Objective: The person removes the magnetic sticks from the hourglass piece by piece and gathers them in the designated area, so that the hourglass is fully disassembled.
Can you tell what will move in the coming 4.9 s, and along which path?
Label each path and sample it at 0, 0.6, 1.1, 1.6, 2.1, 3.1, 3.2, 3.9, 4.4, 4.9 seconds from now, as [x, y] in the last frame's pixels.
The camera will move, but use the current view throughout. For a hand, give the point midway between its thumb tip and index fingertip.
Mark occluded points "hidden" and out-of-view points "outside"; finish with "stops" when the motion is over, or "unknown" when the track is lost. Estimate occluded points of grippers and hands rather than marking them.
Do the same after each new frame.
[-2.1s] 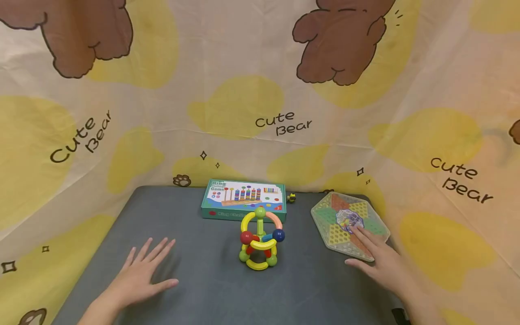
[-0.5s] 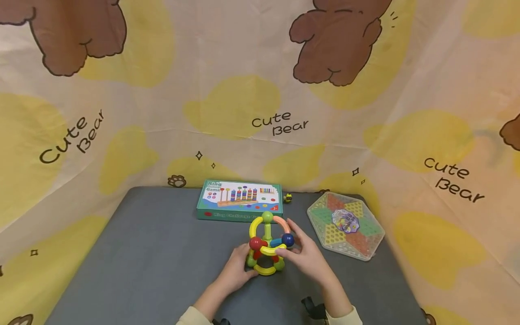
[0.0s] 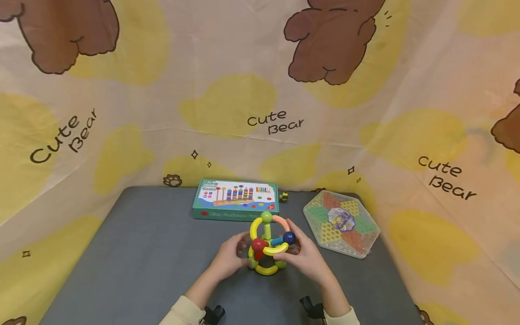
yellow curved magnetic stick: [255, 225] [255, 225] [255, 228] [253, 224] [253, 225] [213, 228] [207, 233] [181, 257] [180, 260] [180, 261]
left hand: [248, 247] [255, 222] [258, 223] [255, 227] [254, 229] [218, 229] [211, 233] [186, 261] [187, 261] [226, 246]

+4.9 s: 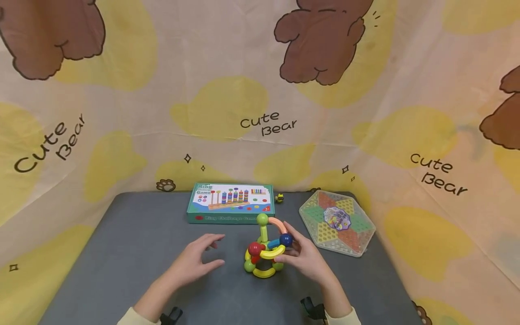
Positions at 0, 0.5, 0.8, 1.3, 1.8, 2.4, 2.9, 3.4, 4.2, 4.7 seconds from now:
red magnetic ball: [254, 248] [254, 248] [254, 248] [254, 248] [254, 247] [254, 244] [253, 243] [250, 242] [219, 233] [214, 232]
left hand: [222, 250] [251, 245] [258, 248] [259, 252] [259, 250] [259, 248] [258, 247] [255, 244] [220, 233] [215, 232]
right hand: [276, 238] [277, 238] [277, 238] [277, 238] [277, 238] [278, 234] [278, 234] [279, 234] [288, 230] [274, 242]

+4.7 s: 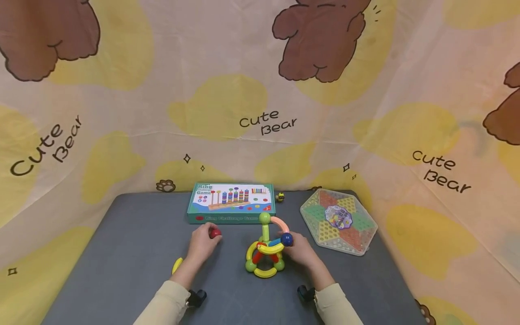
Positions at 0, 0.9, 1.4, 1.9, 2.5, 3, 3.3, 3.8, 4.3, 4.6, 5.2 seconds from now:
yellow curved magnetic stick: [271, 249] [269, 254] [265, 254] [263, 252] [261, 251] [263, 255] [263, 255] [264, 254] [262, 253] [261, 256] [247, 251]
blue magnetic ball: [286, 239] [288, 251] [285, 254] [283, 256] [278, 260] stops
pink curved magnetic stick: [280, 223] [289, 233] [290, 237] [290, 241] [291, 247] stops
left hand: [216, 233] [214, 229] [240, 254] [250, 259] [250, 256] [249, 241] [256, 246] [270, 254] [269, 252] [270, 253] [255, 246]
right hand: [275, 242] [277, 261] [284, 256] [287, 224] [280, 239] stops

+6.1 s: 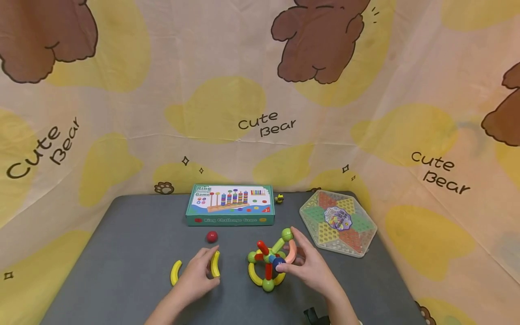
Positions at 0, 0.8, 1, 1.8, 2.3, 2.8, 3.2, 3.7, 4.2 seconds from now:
yellow curved magnetic stick: [214, 264] [188, 268] [190, 270] [184, 268] stops
blue magnetic ball: [279, 264] [279, 264] [279, 264] [279, 264] [279, 264] [279, 264] [279, 264] [278, 266] [275, 285]
pink curved magnetic stick: [292, 252] [292, 252] [292, 252] [292, 252] [292, 252] [292, 252] [290, 256] [291, 259] [290, 278]
left hand: [217, 264] [188, 272] [188, 276] [189, 273] [186, 274] [222, 267] [250, 273] [254, 271] [253, 265]
right hand: [281, 245] [281, 245] [281, 245] [280, 246] [280, 246] [281, 242] [287, 234] [288, 237] [286, 251]

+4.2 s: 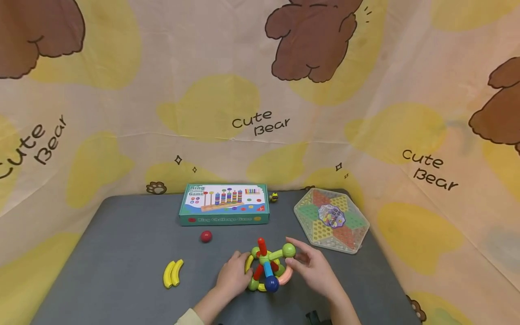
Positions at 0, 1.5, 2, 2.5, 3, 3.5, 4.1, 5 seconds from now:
blue magnetic ball: [271, 284] [258, 263] [256, 262] [255, 261] [248, 247] [227, 233] [218, 232] [216, 234]
pink curved magnetic stick: [286, 276] [274, 263] stops
left hand: [248, 264] [262, 266] [261, 264] [261, 261] [253, 247] [228, 234] [219, 232] [218, 235]

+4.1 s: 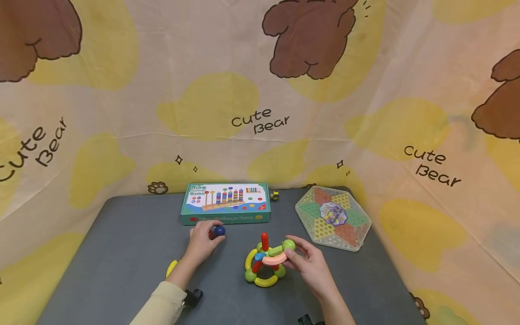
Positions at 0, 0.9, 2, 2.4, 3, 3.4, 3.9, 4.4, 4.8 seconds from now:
pink curved magnetic stick: [275, 260] [275, 260] [276, 261] [277, 260] [263, 249] [246, 243] [242, 247] [228, 253] [205, 258]
left hand: [220, 232] [219, 234] [277, 265] [277, 263] [262, 253] [247, 245] [248, 253] [232, 252] [208, 258]

